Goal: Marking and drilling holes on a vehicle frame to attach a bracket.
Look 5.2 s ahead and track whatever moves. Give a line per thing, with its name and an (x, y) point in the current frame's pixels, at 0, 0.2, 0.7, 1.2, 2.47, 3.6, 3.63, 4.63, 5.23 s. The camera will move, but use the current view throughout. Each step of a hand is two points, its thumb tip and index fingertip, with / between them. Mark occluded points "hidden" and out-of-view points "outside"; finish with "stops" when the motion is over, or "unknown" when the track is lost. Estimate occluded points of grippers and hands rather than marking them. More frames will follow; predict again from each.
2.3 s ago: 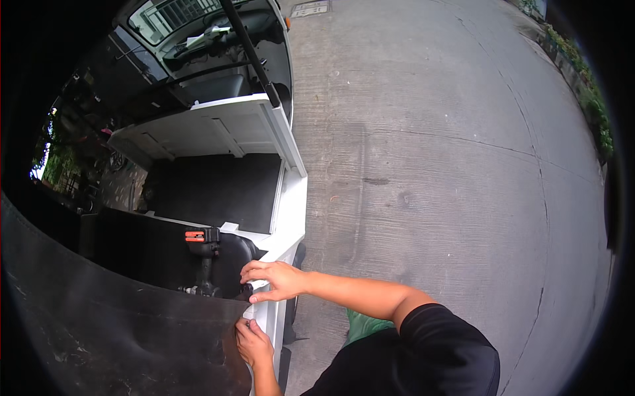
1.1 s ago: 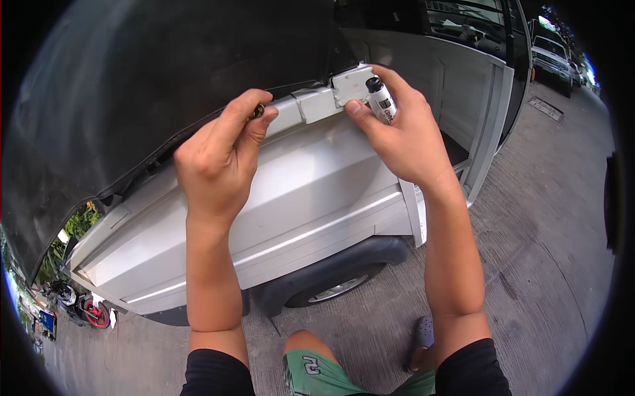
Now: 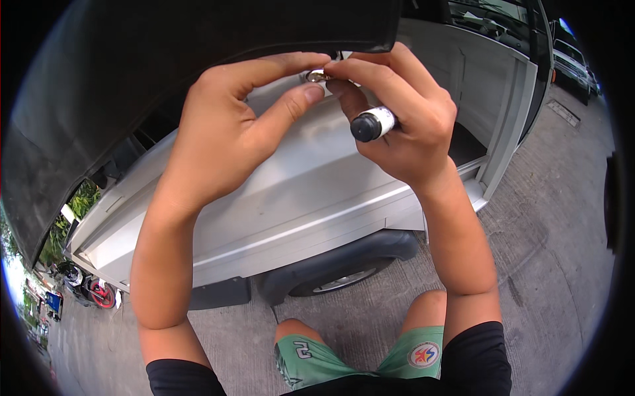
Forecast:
white whiteboard marker: (375, 123) (372, 114) (463, 139) (475, 263) (426, 119) (411, 104) (429, 106) (384, 115) (383, 112)
black marker cap: hidden hidden (414, 146) (427, 330) hidden hidden hidden hidden hidden
small shiny metal bracket: (316, 76) (322, 76) (332, 76) hidden hidden hidden hidden hidden hidden
left hand: (315, 92)/(324, 66) (309, 98)/(310, 69) (314, 88)/(319, 66) (307, 92)/(305, 76) (314, 94)/(314, 76) (318, 85)/(319, 73) (319, 87)/(319, 74) (337, 99)/(333, 85) (320, 103)/(328, 75)
right hand: (356, 94)/(337, 66) (356, 93)/(337, 68) (451, 140)/(440, 96) (508, 259)/(462, 271) (388, 111)/(398, 76) (356, 97)/(369, 72) (366, 99)/(383, 73) (344, 105)/(353, 76) (345, 108)/(360, 80)

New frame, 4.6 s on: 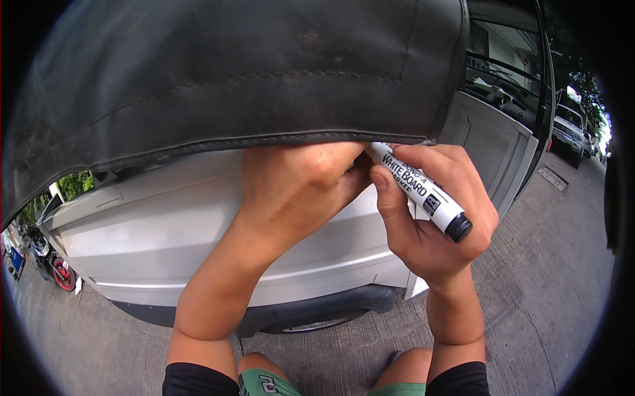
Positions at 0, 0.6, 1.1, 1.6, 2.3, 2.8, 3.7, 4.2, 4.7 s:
white whiteboard marker: (419, 188) (418, 184) (473, 313) (507, 329) (459, 285) (482, 216) (456, 220) (339, 100) (317, 114)
black marker cap: hidden hidden hidden hidden (354, 278) (438, 216) hidden hidden hidden
small shiny metal bracket: hidden hidden (362, 232) hidden hidden (408, 253) (465, 248) hidden hidden
left hand: (368, 158)/(371, 144) (349, 156)/(367, 132) (343, 227)/(351, 226) (406, 376)/(406, 393) (363, 306)/(383, 279) (412, 245)/(411, 232) (468, 246)/(468, 249) (348, 93)/(342, 95) (305, 139)/(299, 141)
right hand: (382, 169)/(403, 146) (381, 172)/(407, 151) (452, 324)/(464, 294) (509, 346)/(511, 316) (456, 300)/(458, 282) (455, 228)/(451, 218) (456, 239)/(448, 238) (341, 119)/(337, 112) (355, 133)/(349, 130)

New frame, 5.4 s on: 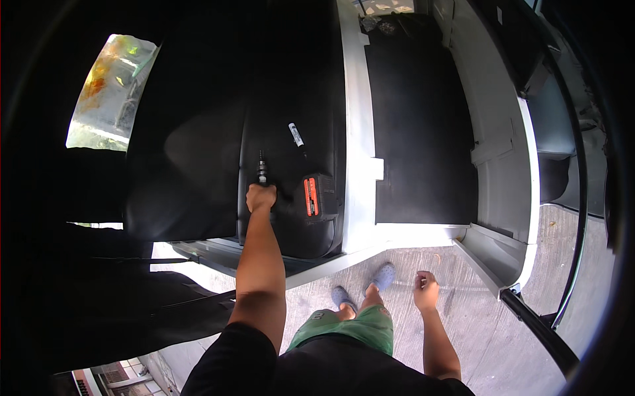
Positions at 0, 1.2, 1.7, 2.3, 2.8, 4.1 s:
black and silver cordless drill: (278, 196) (279, 371) (295, 330) (325, 303) (316, 323) (319, 319)
left hand: (274, 183)/(257, 189) (275, 326)/(275, 319) (286, 313)/(289, 306) (273, 265)/(255, 265) (273, 280)/(249, 258) (270, 272)/(249, 261)
right hand: (416, 277)/(417, 273) (289, 359)/(295, 357) (300, 326)/(306, 318) (326, 303)/(338, 296) (295, 314)/(294, 318) (295, 310)/(288, 305)

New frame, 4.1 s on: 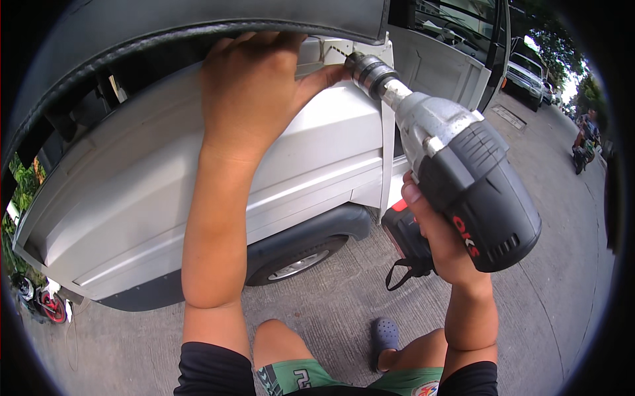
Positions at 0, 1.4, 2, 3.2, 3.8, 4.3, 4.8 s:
black and silver cordless drill: (458, 176) (487, 150) (484, 155) (493, 151) (495, 137) (482, 147) (486, 142)
left hand: (334, 71)/(296, 38) (305, 82)/(259, 50) (305, 81)/(255, 61) (291, 72)/(264, 46) (254, 80)/(228, 60) (255, 81)/(228, 53) (257, 78)/(233, 52)
right hand: (410, 218)/(397, 190) (437, 195)/(436, 158) (443, 203)/(425, 173) (438, 183)/(446, 151) (443, 157)/(455, 160) (430, 167)/(439, 154) (434, 167)/(444, 145)

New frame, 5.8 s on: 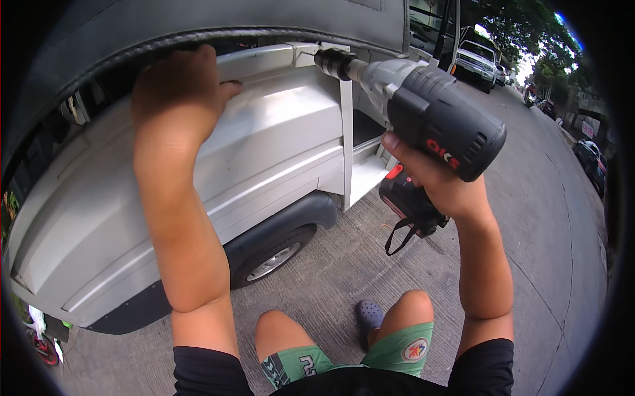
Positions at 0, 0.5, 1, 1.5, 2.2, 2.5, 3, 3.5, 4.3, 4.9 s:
black and silver cordless drill: (435, 119) (435, 118) (433, 116) (426, 122) (427, 121) (424, 140) (419, 171) (410, 144) (421, 128) (410, 117)
left hand: (228, 86)/(201, 62) (231, 80)/(204, 60) (233, 83)/(200, 71) (234, 82)/(201, 70) (236, 80)/(197, 66) (231, 83)/(189, 76) (214, 82)/(185, 58) (220, 79)/(187, 56) (231, 83)/(188, 75) (226, 83)/(187, 76)
right hand: (387, 146)/(395, 130) (387, 145)/(394, 128) (385, 144)/(392, 126) (382, 148)/(392, 130) (383, 148)/(390, 129) (381, 171)/(387, 150) (375, 187)/(382, 168) (365, 166)/(375, 134) (386, 155)/(388, 126) (382, 147)/(388, 121)

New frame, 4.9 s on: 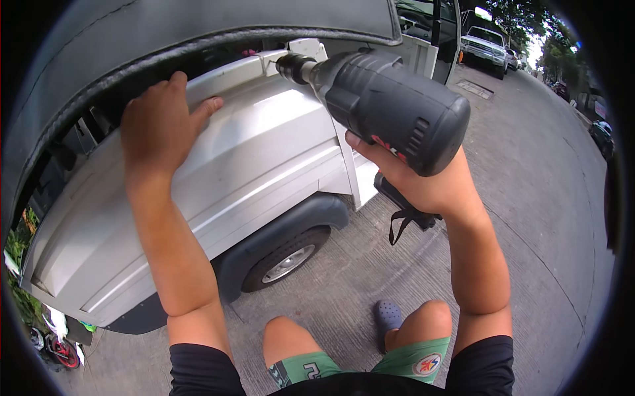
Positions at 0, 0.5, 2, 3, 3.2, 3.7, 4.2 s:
black and silver cordless drill: (392, 112) (438, 179) (405, 116) (387, 129) (390, 122) (394, 106) (393, 121)
left hand: (215, 100)/(179, 98) (212, 98)/(178, 81) (213, 98)/(182, 84) (214, 98)/(177, 93) (213, 99)/(177, 96) (215, 100)/(180, 83) (210, 98)/(175, 84)
right hand: (364, 146)/(369, 119) (389, 203)/(394, 184) (363, 146)/(368, 122) (341, 156)/(357, 118) (345, 152)/(359, 117) (360, 133)/(364, 106) (357, 148)/(368, 117)

